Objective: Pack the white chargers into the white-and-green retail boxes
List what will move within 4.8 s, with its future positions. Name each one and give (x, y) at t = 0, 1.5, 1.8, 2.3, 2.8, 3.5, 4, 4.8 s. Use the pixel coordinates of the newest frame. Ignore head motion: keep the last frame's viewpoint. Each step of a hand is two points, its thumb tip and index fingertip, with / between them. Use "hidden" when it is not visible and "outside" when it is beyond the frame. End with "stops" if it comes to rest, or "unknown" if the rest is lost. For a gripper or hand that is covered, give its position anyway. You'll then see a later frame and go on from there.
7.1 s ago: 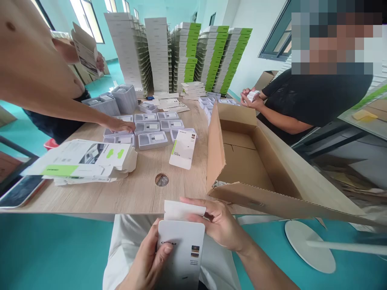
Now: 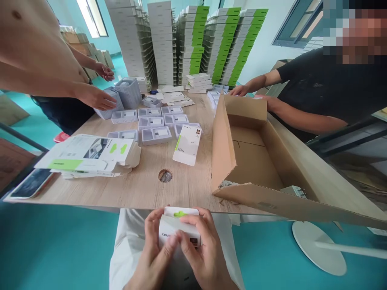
white-and-green retail box with hang tab: (180, 234) (181, 232) (181, 233) (181, 236) (182, 235) (178, 230) (181, 251) (178, 236)
left hand: (169, 225)/(166, 210) (189, 238)/(183, 222) (187, 238)/(183, 222) (190, 241)/(183, 228) (190, 241)/(185, 227) (190, 236)/(182, 222) outside/(201, 221) unknown
right hand: (182, 231)/(179, 224) (187, 233)/(179, 218) (188, 230)/(177, 219) (184, 237)/(180, 225) (187, 217)/(186, 225) (187, 220)/(179, 222) (193, 212)/(188, 205) (194, 247)/(176, 236)

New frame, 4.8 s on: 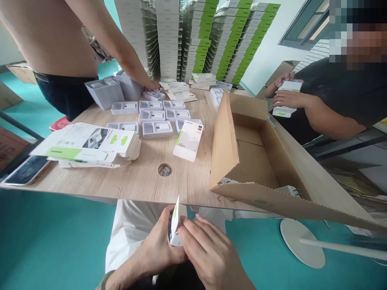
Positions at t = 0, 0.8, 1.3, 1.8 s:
white-and-green retail box with hang tab: (177, 228) (171, 235) (171, 242) (175, 247)
right hand: (192, 239)/(174, 227) (174, 251)/(162, 236) (186, 216)/(177, 198) (190, 216)/(184, 203)

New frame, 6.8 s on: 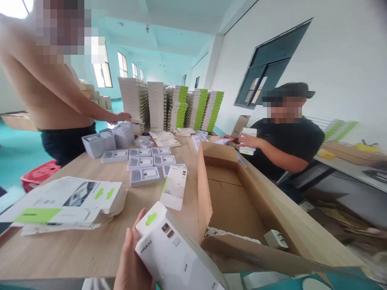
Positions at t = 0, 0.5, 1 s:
white-and-green retail box with hang tab: (177, 256) (163, 265) (148, 272)
left hand: (130, 222)/(143, 212) (156, 241)/(157, 219) (171, 284)/(160, 287)

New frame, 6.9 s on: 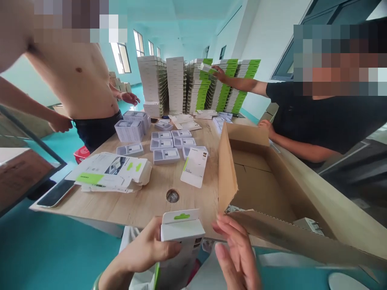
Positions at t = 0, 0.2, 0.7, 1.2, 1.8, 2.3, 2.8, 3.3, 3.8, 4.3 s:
white-and-green retail box with hang tab: (180, 246) (180, 254) (189, 248) (185, 243) (185, 232) (187, 215) (191, 161) (195, 136) (186, 122) hidden
flat white-and-green retail package: (195, 168) (195, 168) (195, 168) (195, 168) (195, 168) (195, 168) (195, 168) (188, 138) hidden hidden
left hand: (184, 246)/(181, 228) (180, 248)/(178, 235) (185, 237)/(166, 195) (172, 222)/(165, 208) (188, 232)/(183, 226) (180, 214)/(177, 212) (190, 159)/(187, 159) (166, 157)/(169, 158) (168, 158)/(168, 158) (162, 183)/(170, 179)
right hand: (222, 248)/(215, 227) (196, 243)/(191, 224) (205, 224)/(203, 220) (209, 224)/(205, 215) (205, 217)/(195, 210) (210, 202)/(199, 192) (206, 160)/(200, 159) (196, 134)/(197, 136) (182, 137)/(182, 138) unknown

